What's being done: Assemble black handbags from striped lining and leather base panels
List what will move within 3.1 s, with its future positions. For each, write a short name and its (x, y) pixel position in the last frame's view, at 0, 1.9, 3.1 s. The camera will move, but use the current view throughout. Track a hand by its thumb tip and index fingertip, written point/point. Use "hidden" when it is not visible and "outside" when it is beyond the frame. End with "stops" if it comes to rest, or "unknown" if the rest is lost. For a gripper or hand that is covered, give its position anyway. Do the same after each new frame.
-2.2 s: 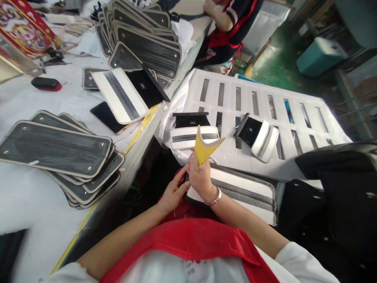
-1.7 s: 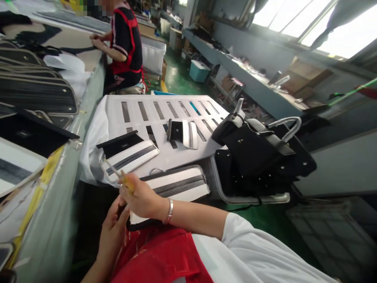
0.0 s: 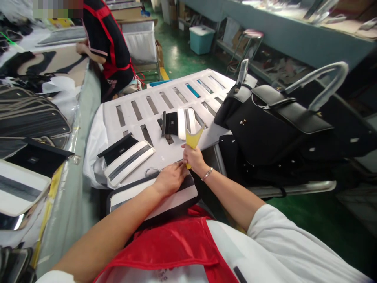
yellow plastic scraper tool: (192, 143) hidden (216, 198)
left hand: (186, 173)/(188, 165) (189, 192)/(188, 170) (194, 196)/(193, 172)

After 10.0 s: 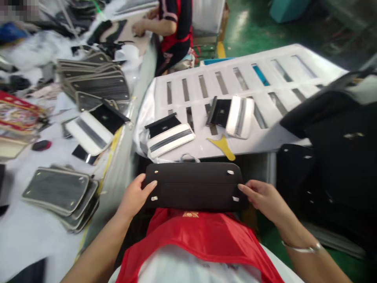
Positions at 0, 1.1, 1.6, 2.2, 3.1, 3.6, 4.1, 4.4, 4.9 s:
black leather base panel with metal feet: (194, 186) (187, 184) (181, 185) (184, 184) (185, 185) (187, 182) (183, 182) (185, 185) (195, 181)
left hand: (156, 182)/(153, 181) (146, 181)/(142, 189) (140, 183)/(138, 193) (144, 184)/(143, 193) (145, 183)/(142, 193) (147, 181)/(143, 191) (151, 183)/(144, 189) (152, 178)/(152, 163) (230, 169)/(228, 167)
right hand: (235, 183)/(243, 194) (227, 182)/(239, 194) (225, 182)/(237, 196) (225, 181)/(237, 196) (226, 182)/(239, 195) (226, 179)/(239, 193) (228, 179)/(240, 189) (236, 183)/(243, 192) (240, 184)/(244, 192)

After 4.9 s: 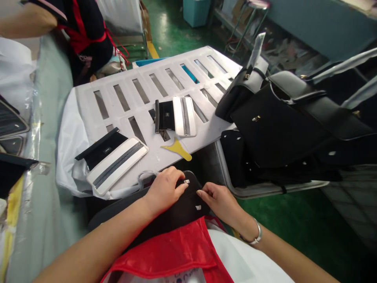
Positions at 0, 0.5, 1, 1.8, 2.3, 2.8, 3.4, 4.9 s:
black leather base panel with metal feet: (153, 214) (157, 215) (158, 210) (155, 220) (158, 212) (154, 217) (154, 219) (150, 225)
left hand: (185, 182)/(184, 180) (186, 182)/(180, 179) (185, 174)/(179, 181) (189, 179)/(183, 184) (189, 174)/(183, 179) (175, 188)/(177, 178) (171, 191)/(173, 178) (165, 207)/(166, 185)
right hand: (199, 192)/(205, 199) (199, 192)/(205, 198) (199, 190)/(205, 197) (195, 204)/(203, 209) (200, 194)/(208, 203) (194, 184)/(198, 180) (204, 191)/(202, 190) (208, 205)/(207, 202)

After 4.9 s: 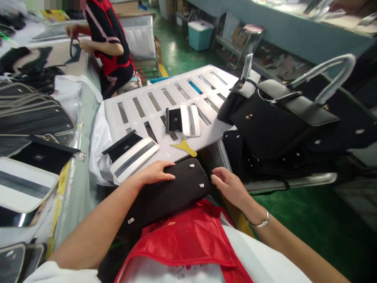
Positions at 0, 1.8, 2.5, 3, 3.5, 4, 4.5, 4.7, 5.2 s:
black leather base panel with metal feet: (164, 193) (168, 187) (160, 187) (162, 184) (164, 186) (164, 186) (163, 187) (163, 187) (168, 186)
black handbag body with white striped bottom: hidden (172, 165) (176, 165) (182, 162) hidden hidden hidden hidden hidden
left hand: (175, 178)/(176, 166) (122, 203)/(127, 181) (161, 181)/(168, 165) (164, 176)/(171, 165) (176, 172)/(180, 162) (175, 169)/(180, 163) (175, 175)/(179, 163) (174, 174)/(179, 163) (198, 158)/(196, 162)

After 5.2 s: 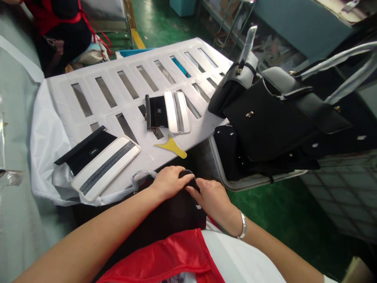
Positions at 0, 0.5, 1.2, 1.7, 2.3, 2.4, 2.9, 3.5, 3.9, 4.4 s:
black leather base panel with metal feet: (154, 220) (158, 217) (163, 216) (158, 217) (162, 232) (161, 234) (157, 234) (157, 233) (152, 232) (149, 237)
left hand: (192, 176)/(189, 177) (191, 174)/(193, 176) (190, 174)/(192, 174) (201, 200)/(208, 194) (199, 210)/(209, 204) (198, 211)/(208, 204) (199, 214)/(208, 205) (197, 208)/(208, 201) (197, 216)/(209, 209) (196, 220)/(208, 211)
right hand: (188, 188)/(197, 191) (200, 185)/(204, 196) (206, 199)/(214, 214) (204, 203)/(210, 214) (218, 212)/(215, 216) (217, 207)/(214, 217) (206, 217)/(209, 230) (207, 210)/(211, 222) (204, 209)/(209, 226) (209, 225)/(210, 229)

